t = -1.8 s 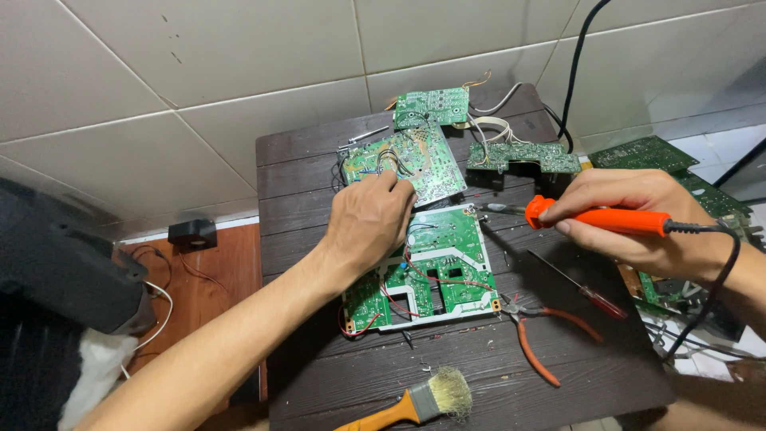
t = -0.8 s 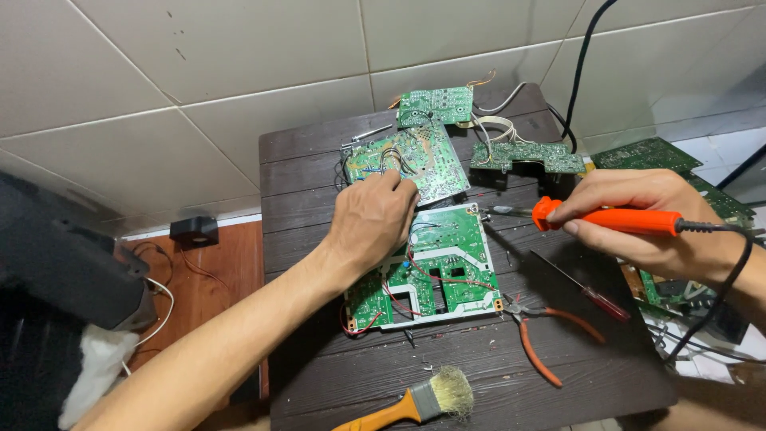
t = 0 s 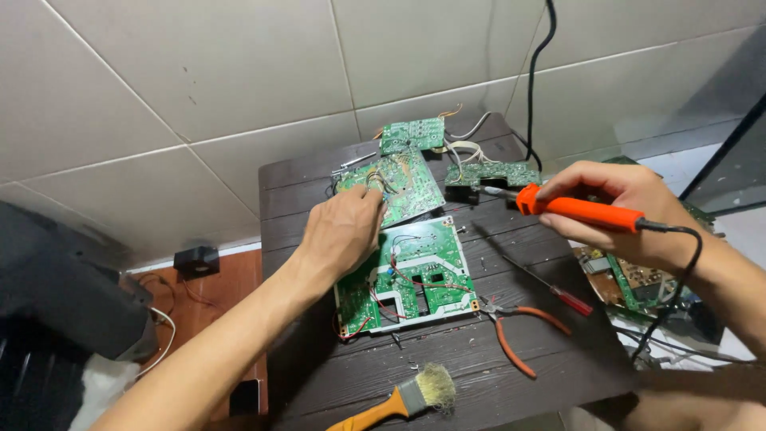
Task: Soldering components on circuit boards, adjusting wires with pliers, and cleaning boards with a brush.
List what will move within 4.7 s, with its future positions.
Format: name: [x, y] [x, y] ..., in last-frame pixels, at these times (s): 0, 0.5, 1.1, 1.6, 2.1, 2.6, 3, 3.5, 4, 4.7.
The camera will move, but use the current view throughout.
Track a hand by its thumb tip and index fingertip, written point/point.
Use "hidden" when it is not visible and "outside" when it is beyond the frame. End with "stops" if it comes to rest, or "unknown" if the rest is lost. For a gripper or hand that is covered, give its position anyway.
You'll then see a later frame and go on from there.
orange soldering iron: [567, 207] [602, 207] [626, 228] [630, 232] [607, 233] [560, 231] stops
green circuit board with white border and red wires: [402, 278] [414, 280] [418, 281] [421, 277] [419, 275] stops
left hand: [384, 205]/[367, 214] [369, 249]/[359, 248] [423, 271]/[409, 263] [427, 271]/[407, 289] [421, 274]/[402, 284] [418, 279]/[398, 284] [416, 283]/[395, 284] stops
right hand: [546, 223]/[541, 205] [573, 216]/[559, 208] [597, 243]/[579, 234] [601, 248]/[584, 239] [583, 248]/[563, 236] [542, 248]/[524, 236] stops

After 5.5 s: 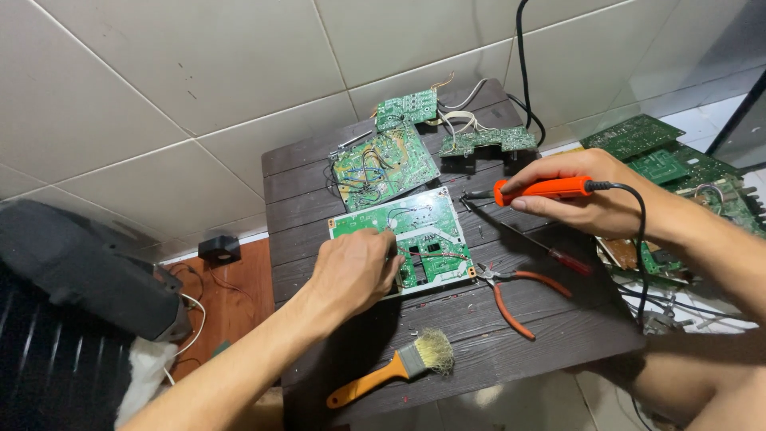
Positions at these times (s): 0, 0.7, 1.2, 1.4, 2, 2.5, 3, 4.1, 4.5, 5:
orange soldering iron: [536, 190] [548, 176] [598, 186] [601, 188] [584, 192] [616, 164] [586, 181] [562, 176] [629, 147] [627, 134]
left hand: [398, 254]/[380, 257] [399, 255]/[379, 260] [401, 257]/[386, 258] [404, 260]/[386, 259] [401, 260]/[384, 262] [390, 247]/[375, 256] [363, 270]/[359, 282] [331, 227]/[309, 224] [344, 232]/[326, 226] [345, 236]/[343, 228]
right hand: [520, 208]/[503, 194] [530, 193]/[516, 180] [567, 193]/[557, 198] [573, 195]/[565, 202] [555, 201]/[546, 205] [586, 167]/[577, 164] [554, 187]/[544, 186] [545, 185]/[522, 171] [606, 150]/[579, 135] [628, 137]/[599, 129]

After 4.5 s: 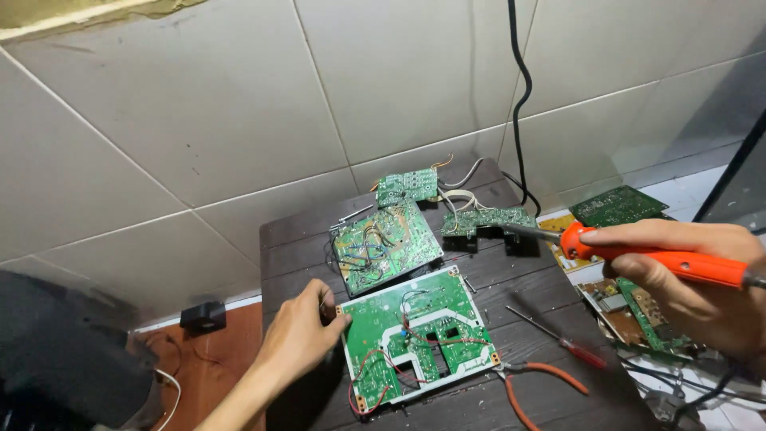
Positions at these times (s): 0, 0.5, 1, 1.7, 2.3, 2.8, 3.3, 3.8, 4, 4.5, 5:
orange soldering iron: [644, 256] [635, 235] [630, 234] [639, 239] [625, 232] [615, 239] [625, 246] [622, 247] [626, 247] [638, 279] [613, 304]
green circuit board with white border and red wires: [415, 338] [417, 335] [418, 353] [436, 429] outside outside outside [435, 391] [416, 353] [412, 342] [413, 341]
left hand: [346, 318]/[327, 312] [348, 324]/[346, 315] [339, 346]/[341, 333] outside outside outside outside [340, 411]/[352, 393] [340, 350]/[343, 335] [344, 314]/[347, 304] [345, 313]/[348, 303]
right hand: [622, 259]/[590, 238] [638, 240]/[606, 227] [638, 242]/[610, 227] [656, 239]/[623, 229] [652, 240]/[616, 223] [629, 240]/[603, 232] [627, 249]/[600, 235] [628, 251]/[598, 234] [624, 250]/[597, 233] [628, 279]/[603, 266] [598, 307]/[571, 301]

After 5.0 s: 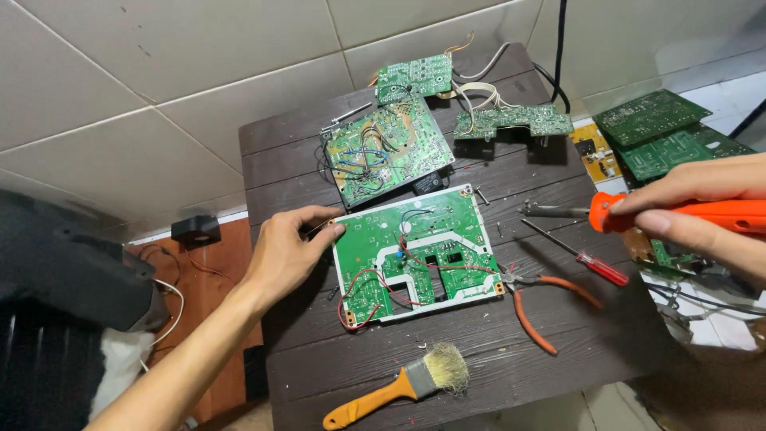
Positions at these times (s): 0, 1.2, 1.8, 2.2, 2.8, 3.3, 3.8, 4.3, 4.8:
orange soldering iron: [666, 215] [633, 203] [658, 204] [677, 205] [670, 203] [668, 201] [662, 197] [599, 257] [536, 335]
green circuit board with white border and red wires: [415, 255] [408, 271] [421, 271] [454, 349] [436, 341] [449, 344] [427, 276] [417, 262] [418, 272]
left hand: [341, 225]/[344, 215] [364, 290]/[364, 279] [373, 304]/[381, 276] [343, 355]/[405, 315] [334, 324]/[409, 316] [381, 365]/[413, 318] [376, 302]/[368, 312] [369, 277]/[368, 266] [375, 287]/[364, 280]
right hand: [645, 219]/[609, 212] [624, 207]/[595, 196] [641, 206]/[608, 196] [670, 208]/[635, 194] [669, 204]/[636, 190] [667, 203]/[636, 188] [668, 200]/[636, 183] [600, 277]/[555, 253] [507, 355]/[484, 334]

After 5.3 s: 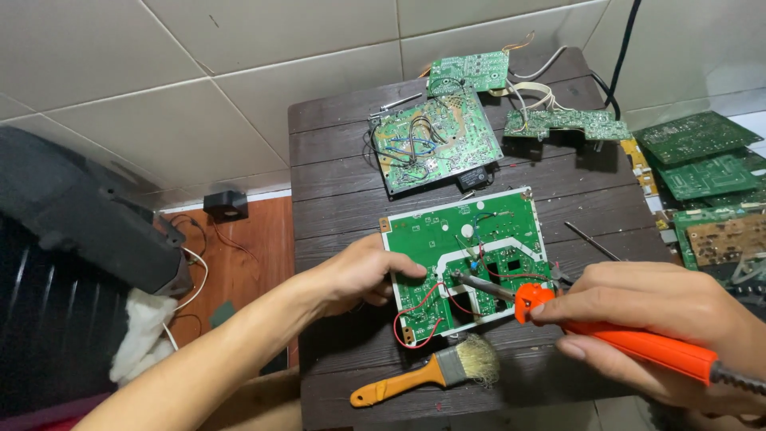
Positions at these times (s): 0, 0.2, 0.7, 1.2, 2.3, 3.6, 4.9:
orange soldering iron: [594, 326] [594, 326] [594, 329] [595, 329] [593, 330] [602, 328] [604, 350]
right hand: [565, 344]/[537, 319] [565, 346]/[536, 319] [565, 346]/[537, 319] [564, 344]/[537, 320] [562, 345]/[536, 320] [571, 337]/[539, 317] [563, 357]/[544, 338]

